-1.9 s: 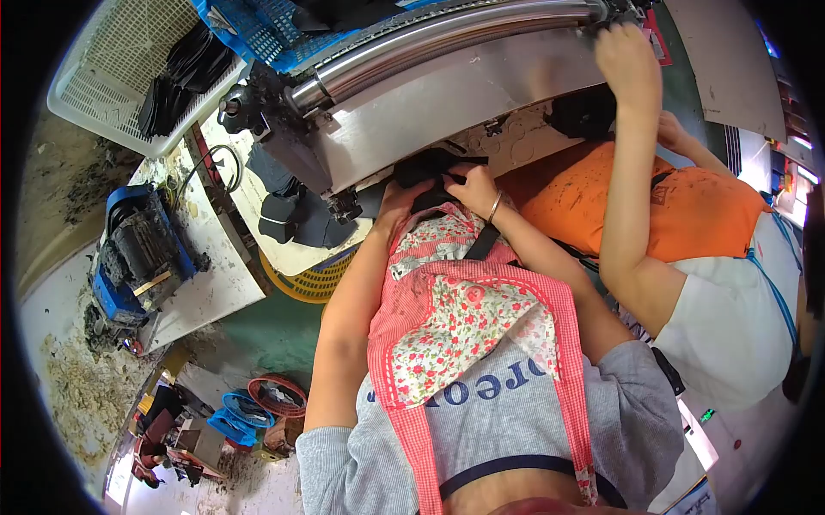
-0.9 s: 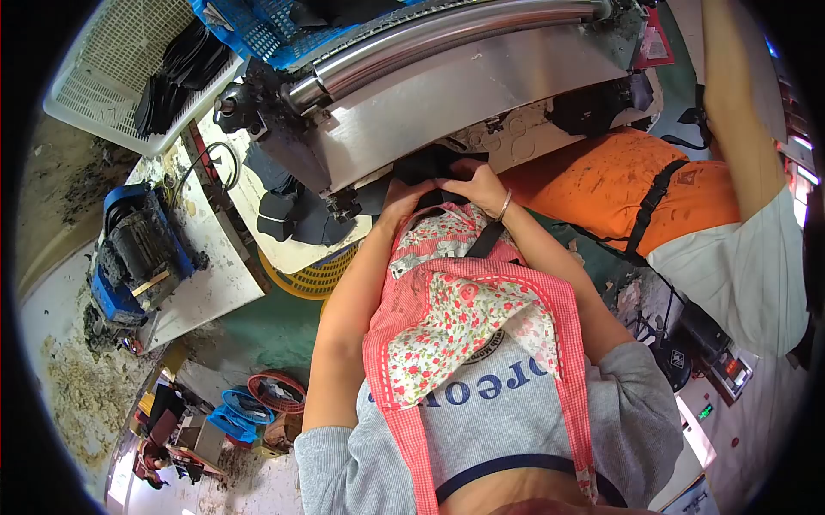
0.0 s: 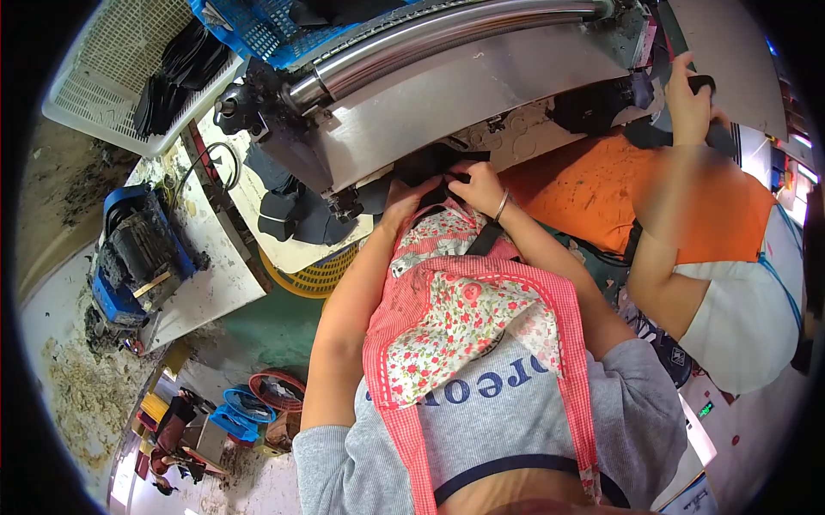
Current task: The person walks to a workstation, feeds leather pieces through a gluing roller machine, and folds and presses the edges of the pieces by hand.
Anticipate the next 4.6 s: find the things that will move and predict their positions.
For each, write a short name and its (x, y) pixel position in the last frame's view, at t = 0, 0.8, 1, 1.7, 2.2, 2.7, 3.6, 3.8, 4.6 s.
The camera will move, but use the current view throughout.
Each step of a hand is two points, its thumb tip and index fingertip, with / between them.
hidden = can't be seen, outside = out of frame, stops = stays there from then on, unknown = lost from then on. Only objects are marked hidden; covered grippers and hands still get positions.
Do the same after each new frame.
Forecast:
stack of dark grey leather pieces: (432, 164) (453, 163) (520, 141) (445, 158) (433, 164) (443, 177) (474, 165) (476, 182) (347, 176)
left hand: (439, 178)/(435, 170) (424, 181)/(424, 171) (417, 182)/(419, 172) (402, 199)/(398, 186) (394, 212)/(392, 203) (403, 217)/(398, 208) (387, 216)/(365, 202) (386, 210)/(355, 179) (298, 208)/(350, 125)
right hand: (449, 182)/(448, 171) (477, 165)/(481, 161) (529, 149)/(531, 148) (452, 171)/(464, 142) (448, 176)/(449, 139) (454, 179)/(456, 161) (483, 174)/(486, 154) (487, 193)/(479, 161) (367, 30)/(386, 17)

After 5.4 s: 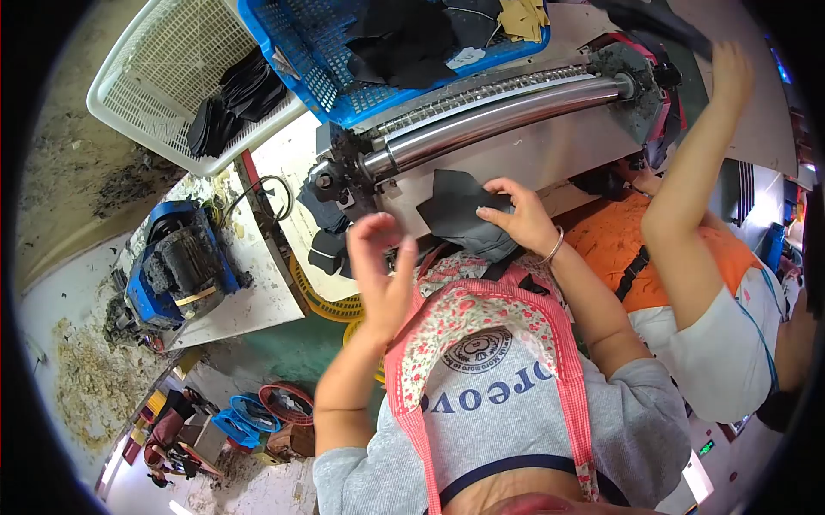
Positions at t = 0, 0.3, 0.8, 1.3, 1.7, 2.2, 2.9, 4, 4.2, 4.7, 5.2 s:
stack of dark grey leather pieces: (464, 214) (473, 211) (475, 205) (473, 196) (475, 196) (480, 203) (476, 194) (470, 192) (467, 199) (463, 197) (470, 187)
black leather piece: hidden hidden hidden (455, 155) (445, 75) hidden hidden hidden hidden hidden hidden
black leather piece: hidden hidden hidden hidden hidden hidden hidden (458, 153) (454, 105) hidden hidden
left hand: (409, 234)/(386, 214) (436, 107)/(424, 99) (449, 104)/(430, 99) (435, 119)/(435, 120) (427, 91)/(434, 86) (435, 93)/(432, 84) (427, 81)/(440, 77) (433, 116)/(436, 117) (439, 107)/(433, 100) (436, 116)/(436, 112) (430, 115)/(431, 117)
right hand: (479, 210)/(485, 197) (487, 193)/(502, 203) (493, 196)/(498, 192) (489, 186)/(500, 185) (488, 184)/(499, 187) (490, 193)/(498, 187) (487, 174)/(501, 178) (484, 172)/(498, 178) (485, 189)/(493, 181) (484, 180)/(499, 182) (485, 172)/(497, 180)

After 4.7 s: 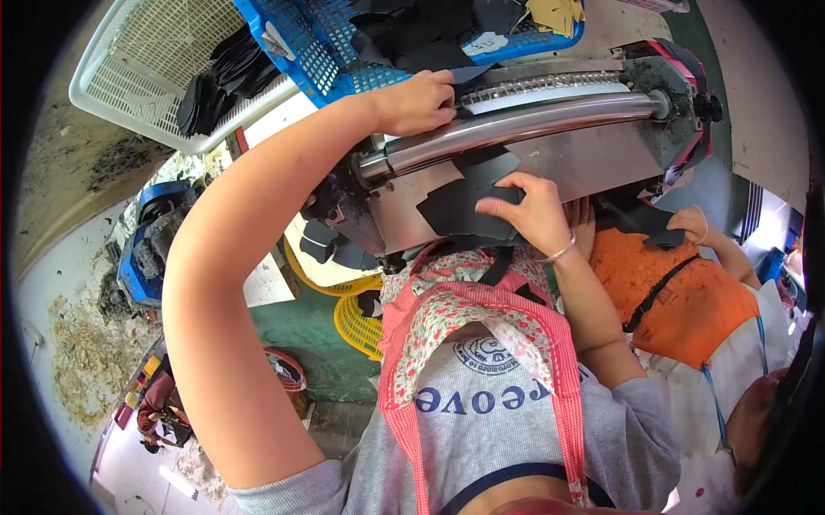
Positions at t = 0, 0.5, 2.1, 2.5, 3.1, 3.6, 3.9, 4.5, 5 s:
stack of black leather pieces: hidden hidden hidden (408, 252) (408, 252) (409, 254) (408, 253) (400, 265) (428, 297)
left hand: (445, 114)/(446, 108) (439, 114)/(439, 115) (231, 114)/(215, 88) (289, 192)/(285, 183) (346, 298)/(327, 294) (395, 277)/(387, 277) (399, 286)/(390, 283) (414, 280)/(401, 273) (434, 282)/(440, 280)
right hand: (491, 193)/(507, 195) (494, 184)/(506, 191) (478, 223)/(477, 221) (451, 275)/(451, 273) (463, 257)/(468, 253) (415, 244)/(413, 232) (416, 242)/(405, 235) (433, 250)/(425, 247) (442, 290)/(439, 277)

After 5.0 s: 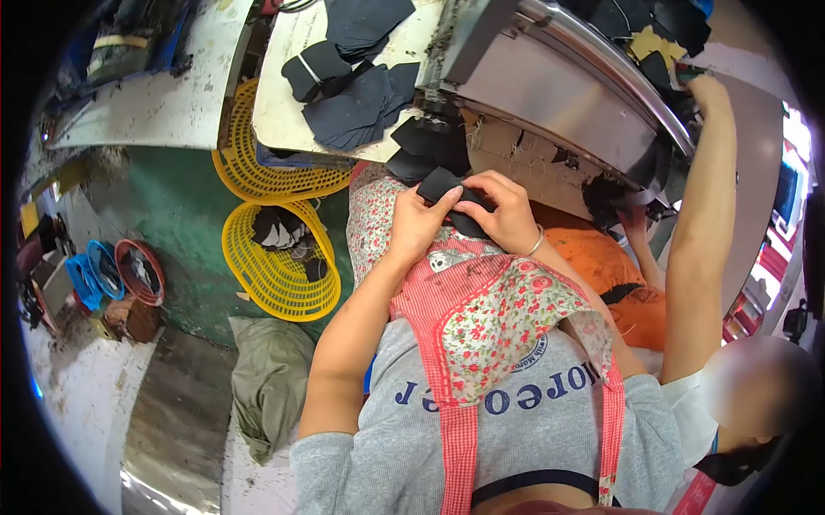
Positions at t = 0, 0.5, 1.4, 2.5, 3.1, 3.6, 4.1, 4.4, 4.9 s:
stack of black leather pieces: (454, 200) (473, 193) (493, 194) (521, 175) (533, 192) (552, 184) (555, 198) (547, 194) (562, 223)
left hand: (455, 190)/(459, 192) (467, 187)/(465, 191) (474, 190)/(471, 197) (489, 152)/(470, 147) (489, 180)/(480, 174) (473, 182)/(467, 159) (424, 162)/(411, 152) (425, 164)/(413, 150) (522, 241)/(523, 207)
right hand: (464, 203)/(469, 184) (482, 191)/(486, 181) (484, 194)/(492, 198) (514, 182)/(511, 184) (530, 189)/(525, 192) (549, 189)/(550, 189) (554, 191)/(550, 184) (547, 188)/(543, 183) (585, 238)/(559, 209)

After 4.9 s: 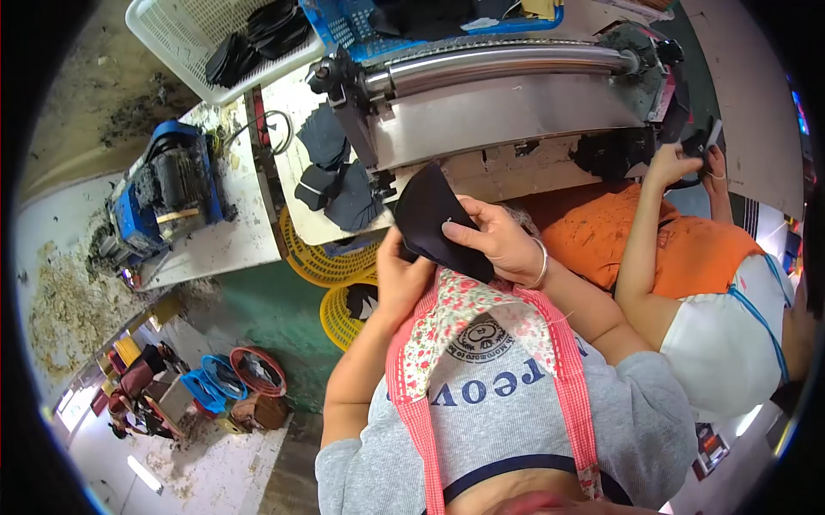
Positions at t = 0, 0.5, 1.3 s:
stack of black leather pieces: (438, 221) (443, 175) (463, 125)
left hand: (436, 244)/(427, 222) (435, 167)/(449, 157) (455, 50)/(437, 48)
right hand: (452, 223)/(438, 212) (467, 182)/(471, 145) (484, 114)/(496, 124)

